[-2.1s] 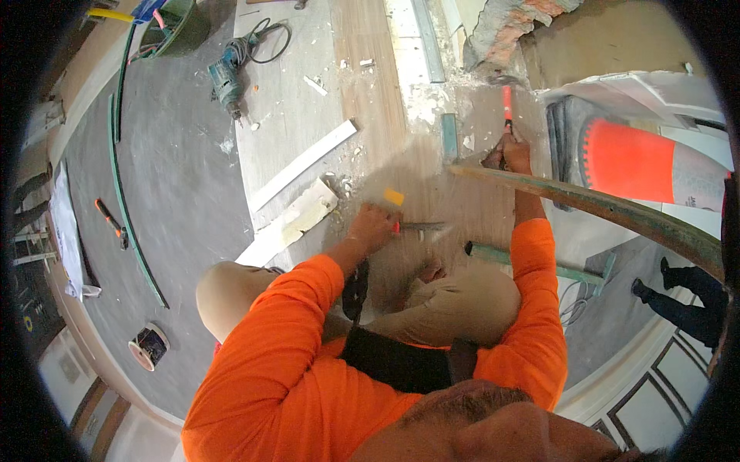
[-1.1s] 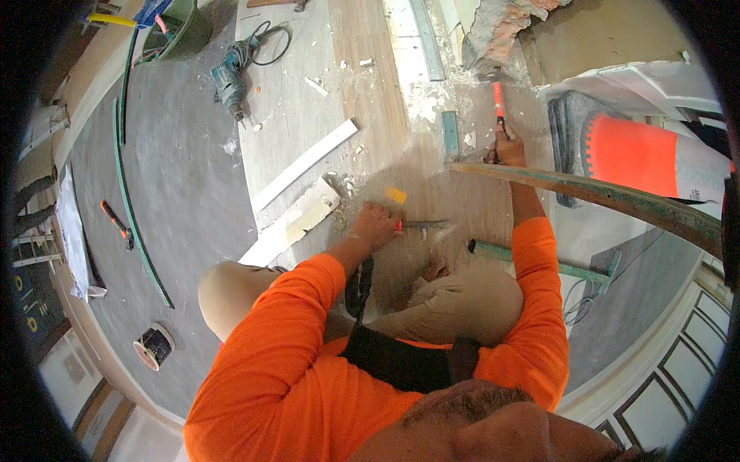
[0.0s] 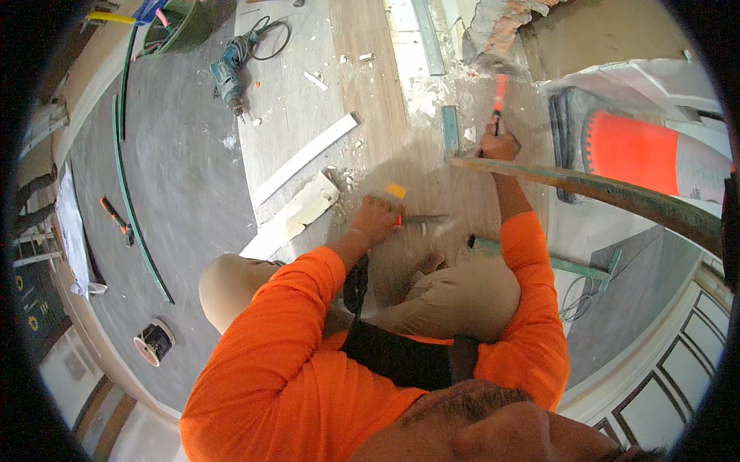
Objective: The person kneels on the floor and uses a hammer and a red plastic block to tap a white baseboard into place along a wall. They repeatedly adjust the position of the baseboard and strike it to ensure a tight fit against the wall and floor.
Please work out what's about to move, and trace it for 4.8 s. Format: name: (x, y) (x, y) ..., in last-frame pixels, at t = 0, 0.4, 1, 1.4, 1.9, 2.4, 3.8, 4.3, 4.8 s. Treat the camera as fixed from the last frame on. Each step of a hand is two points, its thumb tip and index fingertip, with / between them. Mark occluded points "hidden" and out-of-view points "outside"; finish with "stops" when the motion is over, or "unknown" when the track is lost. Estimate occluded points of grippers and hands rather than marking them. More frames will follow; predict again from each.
claw hammer with orange and black handle: (498, 100) (496, 96) (505, 106) (499, 98) (486, 92) (506, 108) (517, 96) (512, 103) (506, 105)
right hand: (489, 120)/(486, 124) (490, 116)/(490, 114) (490, 119)/(489, 128) (497, 118)/(497, 122) (484, 115)/(487, 113) (509, 121)/(521, 118) (514, 108)/(511, 109) (507, 118)/(505, 120) (506, 115)/(500, 123)

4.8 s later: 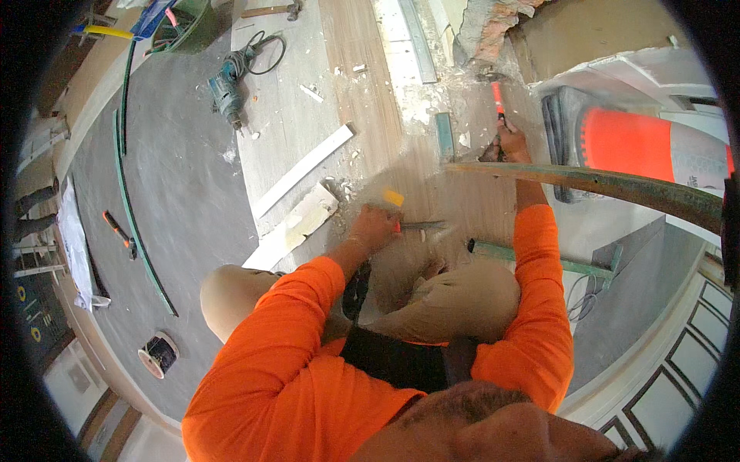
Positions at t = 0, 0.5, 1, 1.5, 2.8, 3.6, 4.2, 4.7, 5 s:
claw hammer with orange and black handle: (499, 106) (499, 105) (489, 101) (509, 196) (343, 186) (296, 159) (328, 165) (260, 148) (243, 151)
chisel with red hand guard: (405, 226) (407, 223) (400, 224) (376, 228) (271, 248) (186, 278) (194, 203) stops
broken white board with ragged edge: (293, 226) (293, 226) (293, 226) (293, 226) (272, 241) (211, 251) stops
left hand: (398, 234)/(397, 213) (401, 232)/(401, 210) (394, 236)/(394, 216) (360, 224)/(352, 219) (261, 254)/(259, 238) (198, 281)/(194, 288) (201, 204)/(202, 213) (207, 205)/(204, 205) (181, 213)/(186, 218)
right hand: (500, 117)/(495, 124) (491, 118)/(489, 129) (481, 113)/(478, 118) (464, 226)/(470, 216) (380, 182)/(376, 168) (337, 155)/(335, 142) (365, 154)/(361, 142) (289, 144)/(286, 131) (272, 149)/(264, 139)

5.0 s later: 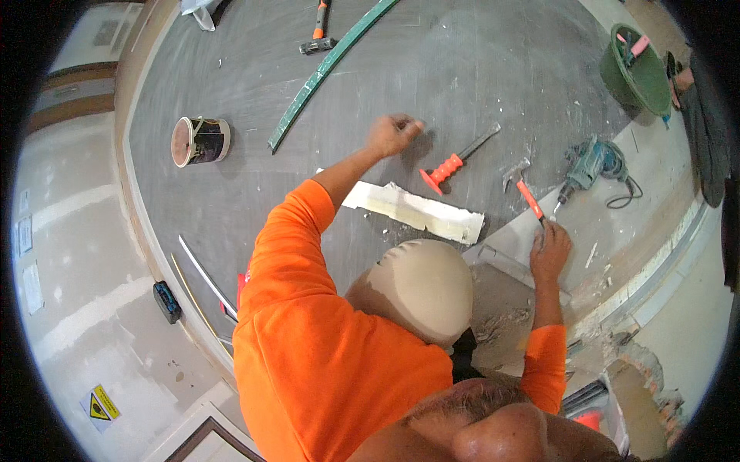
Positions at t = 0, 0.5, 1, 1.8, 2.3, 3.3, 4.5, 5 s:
claw hammer with orange and black handle: (531, 200) (544, 217) stops
chisel with red hand guard: (460, 158) (460, 158) (460, 158) (460, 158) (457, 125) (611, 371) (600, 342) (617, 331)
small sledgehammer with orange and black handle: (320, 20) (329, 8) (324, 19) (542, 333) (508, 415) (483, 453) (571, 439) (559, 430)
left hand: (422, 122)/(412, 122) (328, 33)/(317, 35) (325, 38)/(312, 45) (488, 259)/(511, 252) (448, 140)/(441, 105) (624, 362)/(624, 352) (597, 343)/(597, 341) (622, 329)/(617, 329)
right hand: (540, 235)/(548, 224) (469, 314)/(473, 307) (525, 296)/(538, 282) (504, 282)/(513, 266) (493, 385)/(490, 388) (480, 422)/(482, 420) (548, 402)/(535, 403) (532, 388)/(513, 391)

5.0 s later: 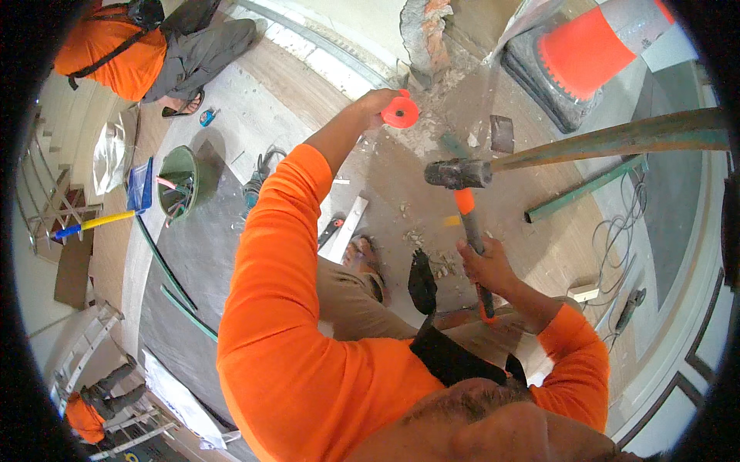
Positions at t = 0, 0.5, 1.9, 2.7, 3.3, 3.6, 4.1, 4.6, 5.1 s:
chisel with red hand guard: (401, 104) (414, 118) (406, 108) (438, 116) (448, 113) (450, 101) (441, 89) (443, 104) (441, 120)
small sledgehammer with orange and black handle: (471, 228) (480, 245) (406, 184) (467, 186) (470, 192) (456, 159) (452, 149) (452, 160) (468, 176)
left hand: (400, 95)/(405, 99) (412, 116)/(418, 115) (405, 101)/(412, 103) (436, 110)/(443, 110) (444, 104)/(450, 104) (452, 96)/(458, 96) (446, 103)/(452, 97) (445, 110)/(451, 106) (444, 120)/(448, 120)
right hand: (457, 243)/(468, 262) (462, 259)/(466, 255) (404, 175)/(411, 173) (447, 187)/(447, 192) (449, 180)/(448, 196) (443, 165)/(445, 180) (440, 159)/(444, 168) (436, 168)/(442, 185) (449, 175)/(450, 191)

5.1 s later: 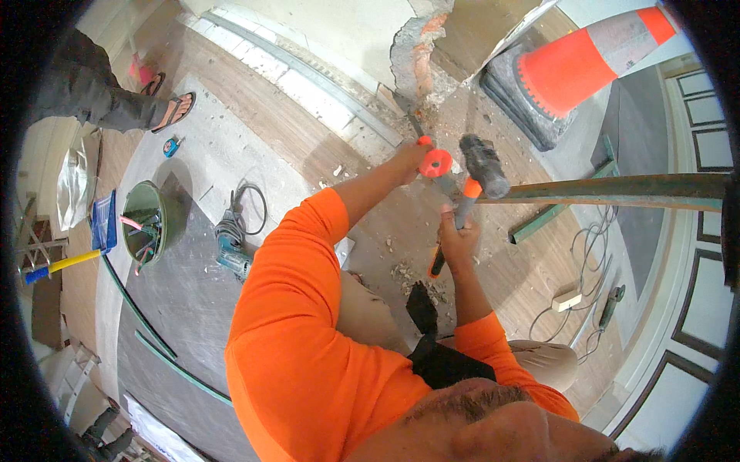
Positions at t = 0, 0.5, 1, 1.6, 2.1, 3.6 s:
chisel with red hand guard: (428, 148) (430, 144) (425, 142) (427, 145) (423, 135) (431, 130)
small sledgehammer with orange and black handle: (464, 209) (508, 238) (466, 213) (501, 254) (488, 223) (488, 215)
left hand: (431, 148)/(435, 148) (430, 137)/(433, 134) (426, 142)/(431, 139) (427, 138)/(431, 136) (423, 132)/(430, 130) (426, 124)/(432, 123)
right hand: (444, 209)/(445, 225) (487, 207)/(479, 223) (445, 203)/(446, 210) (466, 208)/(460, 218) (459, 198)/(453, 209) (461, 191)/(456, 205)

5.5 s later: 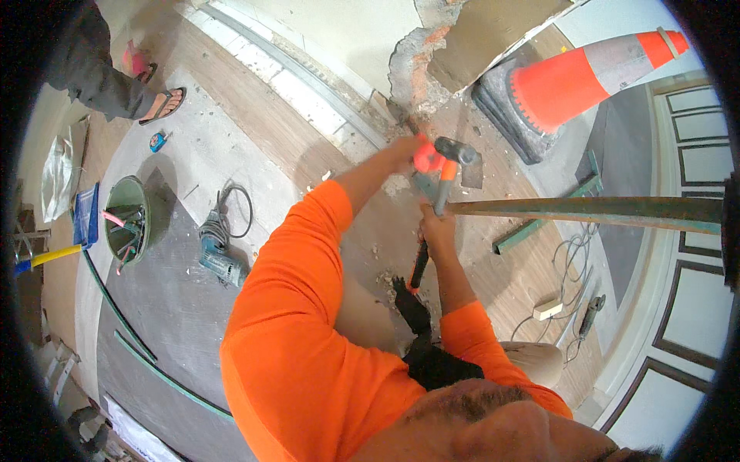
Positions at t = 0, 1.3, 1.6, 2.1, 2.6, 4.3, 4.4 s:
chisel with red hand guard: (423, 148) (441, 128) (440, 163) (449, 146) (441, 125) (432, 155) (432, 157)
small sledgehammer with orange and black handle: (441, 196) (486, 205) (446, 202) (518, 205) (479, 176) (436, 243) (437, 244)
left hand: (427, 160)/(431, 154) (438, 118)/(444, 119) (437, 156)/(440, 157) (449, 134)/(452, 133) (437, 118)/(442, 117) (440, 147)/(440, 149) (440, 149)/(440, 151)
right hand: (422, 207)/(424, 216) (458, 182)/(450, 192) (428, 204)/(431, 218) (498, 184)/(486, 203) (461, 174)/(459, 191) (420, 254)/(425, 269) (420, 254)/(424, 270)

